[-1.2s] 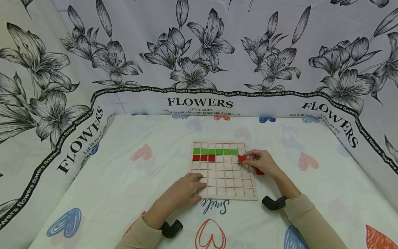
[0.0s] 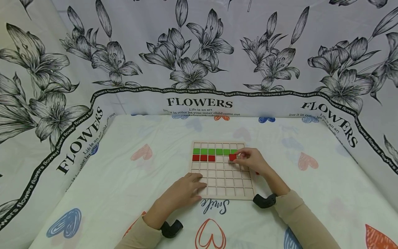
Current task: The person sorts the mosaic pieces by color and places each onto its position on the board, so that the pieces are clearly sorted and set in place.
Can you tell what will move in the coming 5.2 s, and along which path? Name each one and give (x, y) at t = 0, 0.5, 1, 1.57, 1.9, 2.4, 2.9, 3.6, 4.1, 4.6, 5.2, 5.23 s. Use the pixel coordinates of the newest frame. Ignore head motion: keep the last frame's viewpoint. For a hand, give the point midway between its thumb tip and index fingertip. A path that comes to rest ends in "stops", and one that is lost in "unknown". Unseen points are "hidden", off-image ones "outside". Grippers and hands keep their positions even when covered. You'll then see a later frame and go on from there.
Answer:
red square mosaic tile: (233, 158) (229, 157) (226, 157) (223, 157) (221, 157) stops
right hand: (231, 158) (227, 158) (223, 158) (220, 158) (219, 158) (217, 159) (217, 159) (217, 159) (217, 160) (220, 162) (225, 165) (225, 165)

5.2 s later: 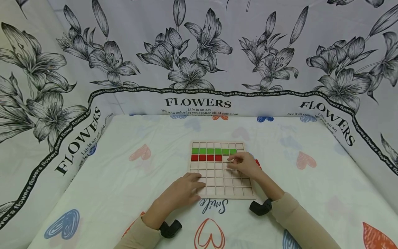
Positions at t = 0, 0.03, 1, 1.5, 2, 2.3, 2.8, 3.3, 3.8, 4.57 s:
right hand: (224, 165) (224, 165) (240, 166) (247, 166) (254, 168) (255, 169) stops

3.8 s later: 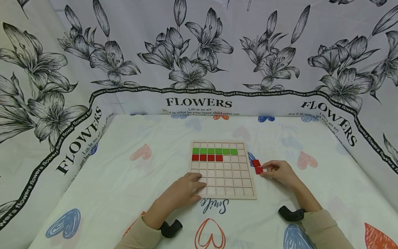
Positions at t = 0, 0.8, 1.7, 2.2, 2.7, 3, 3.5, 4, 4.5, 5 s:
red square mosaic tile: (259, 170) (259, 169) (254, 167) (250, 165) (247, 164) (244, 163) (242, 162) (238, 161) (236, 159) (234, 158)
right hand: (258, 172) (258, 171) (254, 169) (249, 167) (245, 165) (243, 164) (241, 163) (237, 162) (235, 161) (233, 159)

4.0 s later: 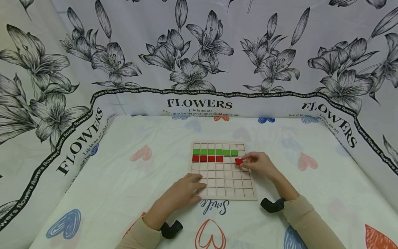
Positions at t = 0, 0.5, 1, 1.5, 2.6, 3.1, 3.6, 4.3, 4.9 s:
red square mosaic tile: (239, 162) (236, 160) (235, 159) (232, 159) (229, 159) stops
right hand: (237, 163) (235, 162) (233, 160) (231, 160) (226, 159) stops

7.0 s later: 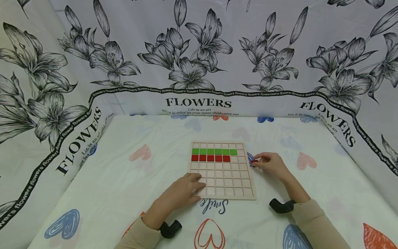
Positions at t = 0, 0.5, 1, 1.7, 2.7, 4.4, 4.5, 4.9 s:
red square mosaic tile: (254, 162) (254, 162) (254, 162) (255, 162) (254, 161) (244, 158) (243, 158) (240, 157)
right hand: (250, 162) (252, 162) (252, 164) (251, 164) (252, 162) (241, 158) (240, 158) (238, 157)

